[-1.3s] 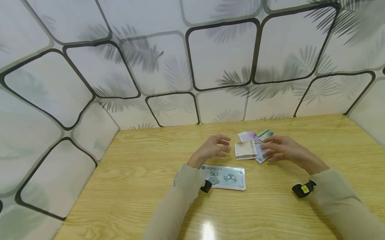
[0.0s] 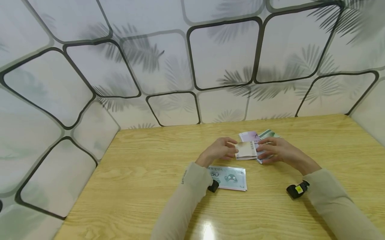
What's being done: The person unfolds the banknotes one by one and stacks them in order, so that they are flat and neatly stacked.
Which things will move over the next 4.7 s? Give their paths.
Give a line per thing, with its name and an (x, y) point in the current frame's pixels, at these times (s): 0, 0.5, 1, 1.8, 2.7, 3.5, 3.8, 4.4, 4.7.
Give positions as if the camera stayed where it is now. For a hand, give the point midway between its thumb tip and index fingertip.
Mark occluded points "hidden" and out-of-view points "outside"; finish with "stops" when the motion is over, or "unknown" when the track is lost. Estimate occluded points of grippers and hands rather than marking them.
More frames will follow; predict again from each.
pinkish-brown 20 banknote: (246, 150) (246, 151) (250, 143) (249, 146) (249, 145) (244, 148) (243, 148) (239, 145) (236, 146)
left hand: (238, 147) (240, 146) (234, 136) (227, 139) (212, 151) (220, 136) (223, 138) (220, 139) (217, 139)
right hand: (258, 145) (257, 144) (258, 145) (264, 143) (265, 142) (259, 143) (258, 140) stops

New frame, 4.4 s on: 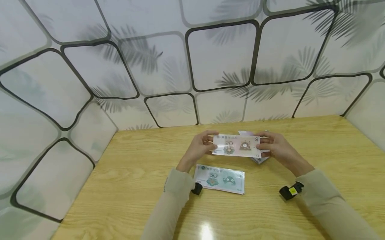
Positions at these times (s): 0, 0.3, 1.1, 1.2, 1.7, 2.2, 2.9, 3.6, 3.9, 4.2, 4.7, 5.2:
green 50 banknote stack: (220, 179) (220, 179) (220, 179) (220, 179) (220, 179) (220, 179) (220, 179) (220, 179) (221, 188) (221, 189) hidden hidden
pinkish-brown 20 banknote: (236, 146) (234, 147) (228, 149) (227, 150) (226, 153) (224, 156) (222, 163) (222, 175) (220, 177) (219, 179) (218, 177) (218, 169)
left hand: (218, 140) (215, 140) (208, 143) (208, 144) (206, 146) (204, 149) (205, 155) (206, 164) (203, 165) (205, 166) (206, 172) (207, 165)
right hand: (254, 140) (253, 142) (247, 145) (246, 145) (245, 148) (243, 153) (242, 160) (240, 171) (238, 174) (235, 176) (227, 181) (229, 168)

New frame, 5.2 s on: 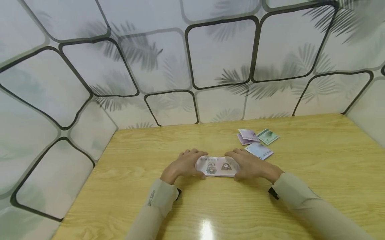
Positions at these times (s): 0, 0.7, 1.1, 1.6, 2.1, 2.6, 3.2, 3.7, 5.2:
blue 10 banknote: (259, 151) (259, 151) (259, 151) (259, 151) (259, 151) (259, 151) (259, 151) (253, 150) (252, 139)
left hand: (207, 163) (213, 141) (217, 138) (221, 137) (228, 139) (235, 139) (239, 142) (244, 147) (236, 131)
right hand: (229, 166) (257, 138) (258, 137) (263, 138) (263, 141) (264, 142) stops

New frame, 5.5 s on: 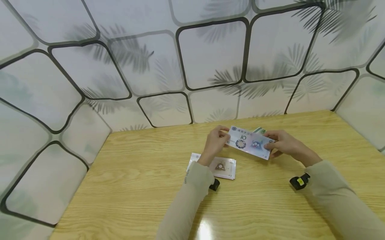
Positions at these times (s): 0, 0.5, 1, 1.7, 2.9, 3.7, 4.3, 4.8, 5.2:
blue 10 banknote: (250, 143) (246, 142) (244, 139) (242, 140) (233, 141) (228, 142) (224, 144) (220, 146) (219, 148)
left hand: (229, 133) (226, 135) (223, 134) (219, 135) (211, 136) (206, 137) (202, 138) (199, 139) (198, 140)
right hand: (261, 143) (260, 140) (261, 137) (259, 136) (254, 138) (249, 140) (244, 143) (240, 145) (237, 147)

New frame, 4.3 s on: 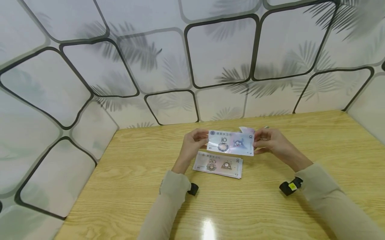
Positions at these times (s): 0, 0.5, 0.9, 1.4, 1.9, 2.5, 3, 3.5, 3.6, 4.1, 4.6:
blue 10 banknote: (230, 143) (227, 145) (225, 146) (223, 149) (222, 155) (220, 160) (218, 162) (218, 164) (218, 164) (219, 165) (226, 164)
left hand: (208, 136) (206, 137) (204, 138) (203, 140) (202, 144) (201, 146) (200, 147) (199, 147) (198, 146) (197, 150) (198, 145)
right hand: (251, 142) (247, 145) (244, 146) (241, 151) (240, 154) (237, 157) (236, 157) (239, 154) (241, 153) (240, 151) (246, 145)

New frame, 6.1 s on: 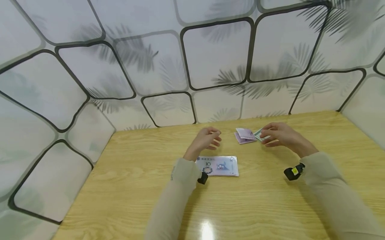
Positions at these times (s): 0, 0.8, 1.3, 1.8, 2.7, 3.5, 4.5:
left hand: (220, 133) (229, 131) (234, 131) (237, 132) (236, 128) (225, 129) (220, 131)
right hand: (260, 131) (259, 129) (258, 128) (255, 129) (253, 134) (260, 132) (256, 133)

